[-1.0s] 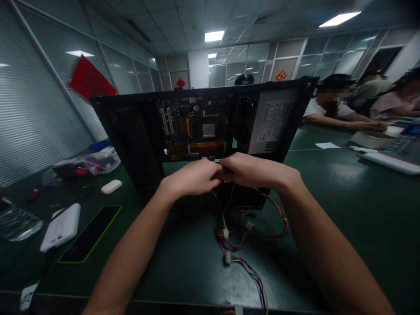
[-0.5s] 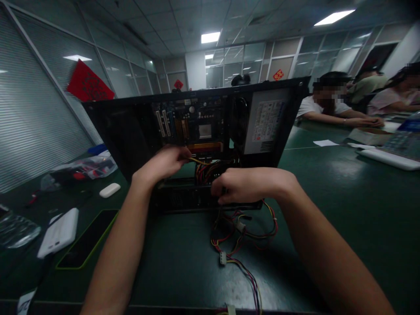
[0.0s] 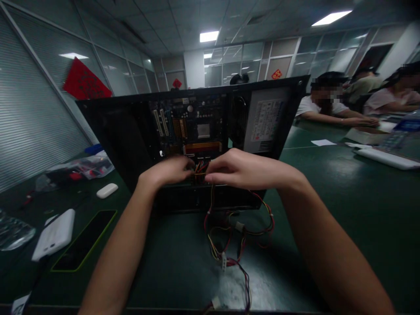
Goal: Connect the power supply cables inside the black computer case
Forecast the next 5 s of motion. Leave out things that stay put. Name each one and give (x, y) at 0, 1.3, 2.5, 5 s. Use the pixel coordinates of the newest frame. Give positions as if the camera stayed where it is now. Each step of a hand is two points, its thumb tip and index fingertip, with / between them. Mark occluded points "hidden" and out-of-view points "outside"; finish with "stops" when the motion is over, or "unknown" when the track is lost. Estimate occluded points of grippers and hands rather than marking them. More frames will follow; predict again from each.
multicolored power supply cable bundle: (226, 216) (238, 194) (222, 214) (211, 205)
left hand: (195, 174)/(198, 173) (171, 140)/(170, 146) (195, 197)/(205, 186) unknown
right hand: (205, 181)/(208, 186) (210, 148)/(202, 149) (215, 209)/(201, 212) (288, 170)/(271, 171)

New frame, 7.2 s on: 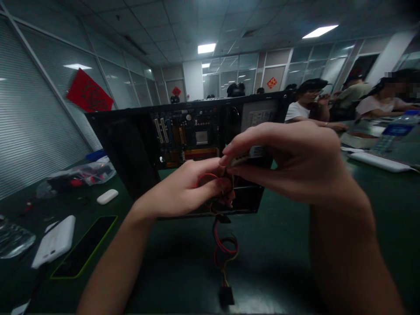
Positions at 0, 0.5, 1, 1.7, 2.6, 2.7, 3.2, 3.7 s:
multicolored power supply cable bundle: (223, 199) (211, 188) (189, 176) (180, 189) (186, 171) (183, 175) (194, 169) (202, 173)
left hand: (232, 187)/(236, 187) (221, 166)/(221, 154) (178, 124)/(172, 120) (173, 123)/(182, 129) (170, 140)/(179, 135) (169, 142)/(178, 139) (168, 144)/(177, 140) (171, 155)/(177, 150)
right hand: (230, 172)/(225, 162) (221, 155)/(210, 145) (198, 178)/(197, 182) (191, 179)/(184, 174) (209, 171)/(198, 161) (202, 184)/(196, 177) (172, 233)/(156, 211) (161, 191)/(159, 187)

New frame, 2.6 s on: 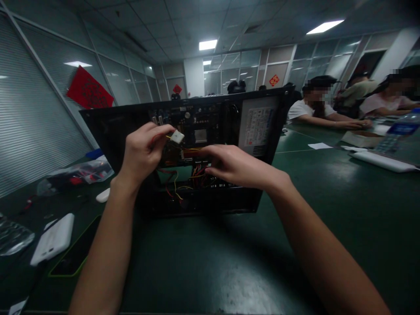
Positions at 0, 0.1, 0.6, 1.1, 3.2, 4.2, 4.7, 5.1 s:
black computer case: (192, 149) (192, 149) (192, 149) (192, 149) (260, 143) (292, 144) (286, 144) (284, 145)
multicolored power supply cable bundle: (184, 171) (182, 174) (193, 168) (201, 170) hidden hidden hidden (209, 182)
left hand: (167, 138)/(177, 133) (167, 141)/(176, 137) (166, 142)/(175, 138) (169, 154)/(175, 149) (260, 185)/(252, 186) (307, 176)/(304, 172) (309, 178)/(307, 173) unknown
right hand: (207, 171)/(196, 160) (200, 184)/(194, 177) (169, 233)/(154, 211) (158, 190)/(156, 186) (251, 152)/(251, 149) unknown

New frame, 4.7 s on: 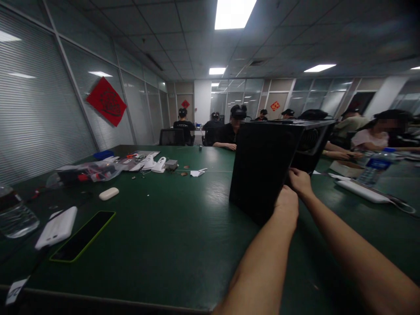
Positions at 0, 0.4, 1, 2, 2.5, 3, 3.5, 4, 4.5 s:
black computer case: (276, 166) (274, 167) (269, 167) (198, 168) (196, 165) (197, 164) (199, 164) (199, 162) (201, 161)
right hand: (288, 171)/(283, 173) (295, 182)/(286, 182) (268, 196)/(270, 187) (203, 205)/(204, 195) (201, 201)/(203, 192) (202, 201)/(204, 189) (220, 196)/(225, 189) (225, 186)/(229, 193) (224, 185)/(228, 191)

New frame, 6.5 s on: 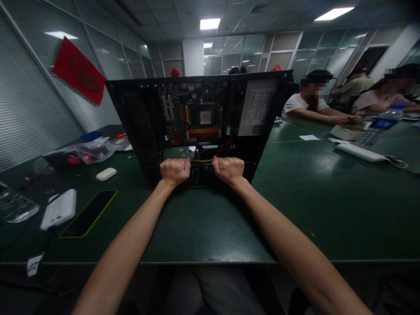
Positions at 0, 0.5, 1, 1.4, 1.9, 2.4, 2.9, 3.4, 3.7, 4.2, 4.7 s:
left hand: (188, 159)/(185, 168) (188, 158)/(184, 168) (187, 156)/(183, 166) (193, 162)/(184, 168) (194, 165)/(179, 168) (194, 165)/(179, 168) (195, 165)/(179, 169) (195, 164)/(181, 167) (195, 165)/(180, 168) (196, 164)/(181, 167) (194, 163)/(185, 159)
right hand: (214, 157)/(218, 167) (214, 158)/(218, 167) (199, 164)/(213, 166) (196, 166)/(213, 166) (196, 166)/(213, 165) (196, 165)/(213, 165) (196, 165)/(213, 164) (197, 164)/(213, 164) (196, 169)/(211, 167) (197, 169)/(209, 169) (196, 164)/(202, 161)

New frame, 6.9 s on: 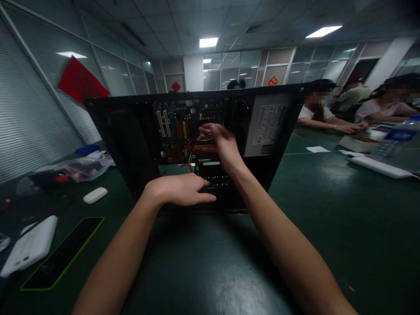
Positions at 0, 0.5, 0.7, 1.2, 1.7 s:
multicolored power supply cable bundle: (197, 151) (192, 156) (198, 182) (212, 176) (212, 178)
left hand: (218, 201)/(212, 192) (219, 227)/(226, 201) (198, 215)/(214, 184) (193, 175)/(197, 168) (202, 189)/(209, 166)
right hand: (212, 122)/(201, 127) (200, 129)/(195, 140) (197, 140)/(194, 151) (200, 146)/(198, 157) (199, 149)/(196, 158)

